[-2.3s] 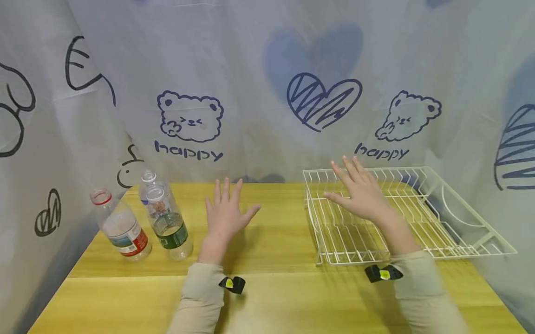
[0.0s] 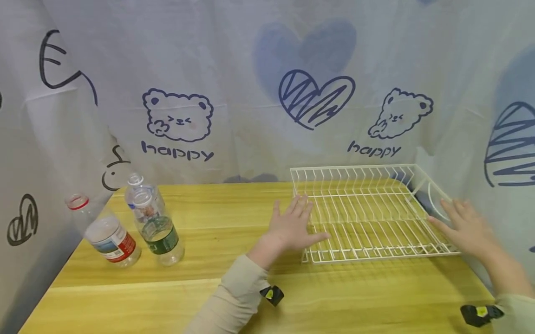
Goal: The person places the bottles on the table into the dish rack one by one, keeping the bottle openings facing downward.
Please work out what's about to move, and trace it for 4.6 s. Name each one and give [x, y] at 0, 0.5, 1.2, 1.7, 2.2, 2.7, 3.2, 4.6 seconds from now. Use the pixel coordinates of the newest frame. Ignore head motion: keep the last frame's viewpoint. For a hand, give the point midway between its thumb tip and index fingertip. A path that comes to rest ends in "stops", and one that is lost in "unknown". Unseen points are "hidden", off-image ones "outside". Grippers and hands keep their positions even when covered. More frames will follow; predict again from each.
white wire dish rack: [376, 214] [359, 212] [331, 211] [310, 211] [293, 210] [282, 209] [275, 209] [275, 209]
right hand: [425, 204] [409, 206] [387, 208] [369, 208] [352, 207] [342, 207] unknown

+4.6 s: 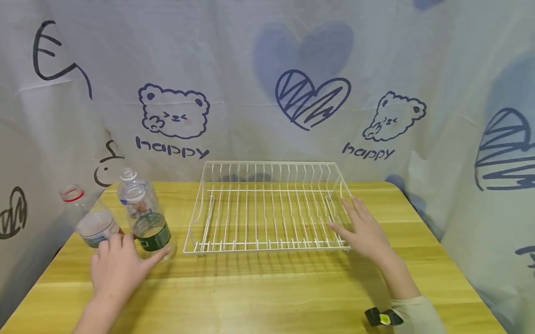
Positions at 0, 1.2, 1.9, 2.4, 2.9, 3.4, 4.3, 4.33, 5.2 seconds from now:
clear bottle with green label: [150, 228] [151, 228] [155, 216] [172, 199] [208, 186] [236, 177] [281, 184] [282, 185] [293, 202]
left hand: [155, 241] [163, 244] [160, 233] [164, 220] [186, 202] [212, 191] [246, 191] [246, 192] [254, 193]

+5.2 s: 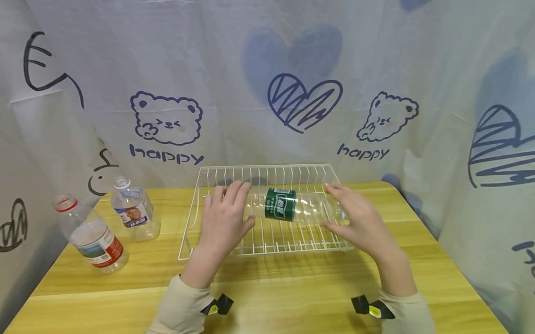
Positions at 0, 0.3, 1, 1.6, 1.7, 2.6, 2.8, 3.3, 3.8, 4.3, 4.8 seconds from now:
clear bottle with green label: [288, 206] [287, 204] [287, 197] [288, 183] [282, 184] [268, 192] [264, 196] [251, 193] [231, 189] [239, 183] [276, 166]
left hand: [250, 198] [247, 195] [248, 186] [257, 193] [259, 195] [251, 189] [247, 188] [233, 184] [214, 179] [228, 172] [268, 154]
right hand: [319, 204] [314, 208] [316, 204] [313, 198] [308, 199] [294, 207] [292, 210] [289, 212] [309, 199] [340, 189] [338, 194]

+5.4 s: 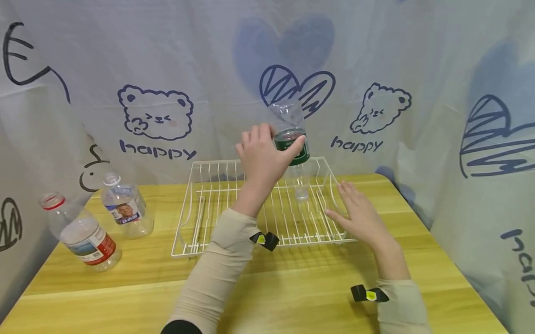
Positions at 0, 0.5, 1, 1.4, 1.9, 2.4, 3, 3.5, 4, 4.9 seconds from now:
clear bottle with green label: [293, 153] [302, 157] [303, 157] [305, 160] [305, 167] [304, 169] stops
left hand: [286, 141] [295, 144] [298, 143] [299, 145] [300, 151] [298, 153] [295, 155] [295, 152] [294, 142] [238, 173]

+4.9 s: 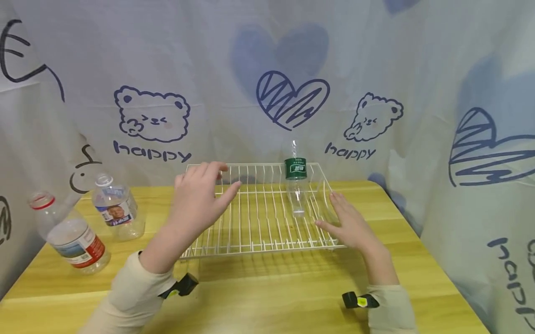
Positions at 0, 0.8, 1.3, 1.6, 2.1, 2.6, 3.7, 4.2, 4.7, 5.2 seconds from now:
clear bottle with red label: [73, 237] [73, 237] [73, 237] [73, 237] [73, 237] [78, 233] [109, 219] [157, 211] [213, 203] [243, 201]
left hand: [234, 176] [118, 223] [71, 239] [75, 247] [92, 250] [99, 247] [95, 234] [137, 214] [187, 202] [216, 198]

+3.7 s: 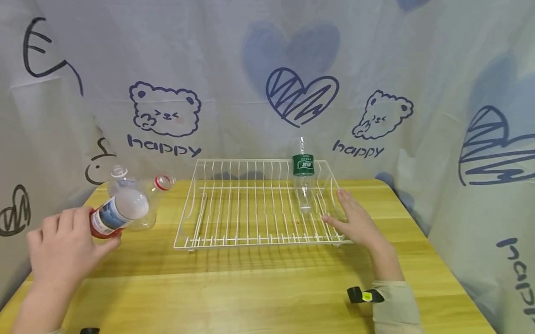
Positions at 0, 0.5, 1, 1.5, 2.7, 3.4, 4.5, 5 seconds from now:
clear bottle with red label: [127, 206] [172, 199] [223, 194] [251, 194] [271, 206] [276, 195] [256, 190] [250, 194]
left hand: [111, 223] [150, 205] [196, 194] [225, 191] [243, 198] [245, 192] [239, 189] [239, 184]

